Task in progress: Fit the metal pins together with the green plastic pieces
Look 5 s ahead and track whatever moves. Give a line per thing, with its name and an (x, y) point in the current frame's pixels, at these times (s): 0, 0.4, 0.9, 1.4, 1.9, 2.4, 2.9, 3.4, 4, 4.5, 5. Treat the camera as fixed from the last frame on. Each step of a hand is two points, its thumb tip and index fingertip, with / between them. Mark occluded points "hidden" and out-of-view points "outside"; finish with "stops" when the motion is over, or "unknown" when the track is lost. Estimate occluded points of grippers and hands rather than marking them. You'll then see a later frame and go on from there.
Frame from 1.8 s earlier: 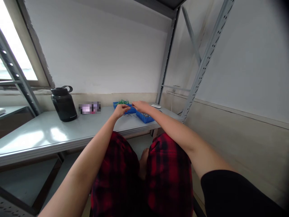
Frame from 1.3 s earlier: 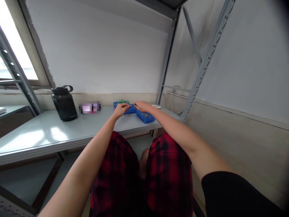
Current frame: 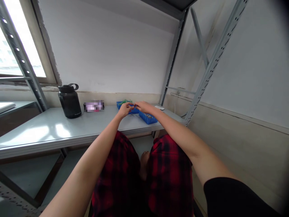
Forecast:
thin metal pin: (135, 106) (135, 107) (136, 107) (136, 108) (142, 106) (147, 109) hidden hidden hidden hidden hidden
thin metal pin: hidden hidden hidden hidden hidden hidden (131, 115) (132, 115) (130, 107) (132, 107) (133, 107)
left hand: (135, 107)/(134, 106) (135, 107)/(134, 109) (134, 107)/(134, 109) (134, 107)/(134, 109) (131, 109)/(131, 110) (127, 112)/(127, 113) (127, 112)/(127, 113) (127, 112)/(128, 113) (132, 112)/(132, 112) (132, 109)/(132, 112) (132, 108)/(132, 111)
right hand: (136, 108)/(135, 109) (137, 108)/(137, 109) (139, 107)/(139, 108) (139, 108)/(139, 109) (143, 107)/(143, 107) (149, 112)/(149, 112) (139, 111)/(137, 112) (136, 118)/(134, 117) (130, 109)/(129, 106) (132, 108)/(133, 107) (133, 106)/(135, 110)

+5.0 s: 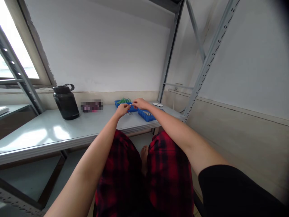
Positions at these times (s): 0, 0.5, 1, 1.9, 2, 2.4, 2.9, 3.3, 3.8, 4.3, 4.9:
thin metal pin: (131, 105) (131, 104) (132, 104) (137, 110) (136, 110) (139, 111) (139, 111) (138, 111) (138, 110) (136, 109) (136, 109)
left hand: (130, 106)/(131, 109) (131, 105)/(131, 106) (131, 106)/(131, 108) (137, 110)/(135, 111) (137, 111)/(135, 112) (137, 112)/(135, 113) (137, 112)/(135, 114) (137, 112)/(135, 114) (137, 110)/(136, 112) (138, 107)/(137, 110) (137, 111)/(136, 113)
right hand: (132, 105)/(133, 108) (130, 107)/(132, 111) (134, 106)/(131, 104) (141, 111)/(140, 112) (141, 113)/(141, 113) (144, 115)/(144, 115) (143, 114)/(143, 115) (143, 114)/(142, 115) (142, 114)/(142, 115) (136, 111)/(138, 112) (136, 111)/(136, 111)

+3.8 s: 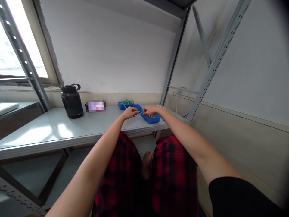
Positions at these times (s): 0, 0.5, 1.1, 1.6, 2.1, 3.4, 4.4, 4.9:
right hand: (145, 116)/(145, 117) (139, 113)/(141, 114) (139, 113)/(139, 113) (143, 110)/(143, 112) (143, 114)/(143, 115) (140, 109)/(139, 109) (143, 112)/(144, 114) (144, 112)/(145, 113)

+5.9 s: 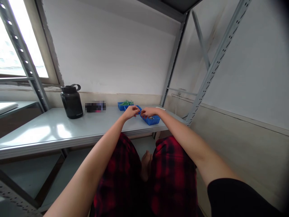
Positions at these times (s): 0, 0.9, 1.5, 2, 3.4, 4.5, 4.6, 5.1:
left hand: (141, 111)/(139, 112) (140, 110)/(140, 112) (139, 107)/(138, 110) (136, 106)/(136, 106) (139, 110)/(138, 112) (139, 107)/(139, 108) (140, 108)/(140, 109) (140, 110)/(139, 110)
right hand: (142, 117)/(141, 118) (140, 110)/(139, 110) (140, 111)/(140, 113) (139, 109)/(138, 110) (142, 109)/(141, 109) (140, 109)/(140, 111) (140, 110)/(140, 112) (139, 108)/(136, 107)

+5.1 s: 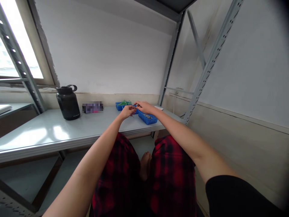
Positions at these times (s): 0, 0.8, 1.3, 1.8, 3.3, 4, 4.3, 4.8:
left hand: (138, 110)/(137, 110) (139, 112)/(137, 110) (138, 110)/(137, 112) (137, 110)/(136, 111) (129, 115)/(130, 114) stops
right hand: (136, 107)/(134, 106) (138, 109)/(137, 111) (140, 109)/(138, 110) (140, 109)/(140, 111) (144, 108)/(142, 107) (130, 117)/(128, 115) (130, 116)/(129, 117) (133, 114)/(131, 113)

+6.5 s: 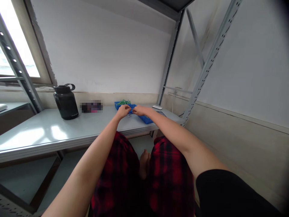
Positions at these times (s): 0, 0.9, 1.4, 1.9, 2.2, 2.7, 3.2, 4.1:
right hand: (133, 113)/(134, 115) (137, 112)/(139, 114) (138, 112)/(139, 114) (138, 112)/(139, 114) (138, 112)/(139, 115) (138, 112)/(140, 114) (134, 108)/(135, 111) (134, 109)/(133, 109)

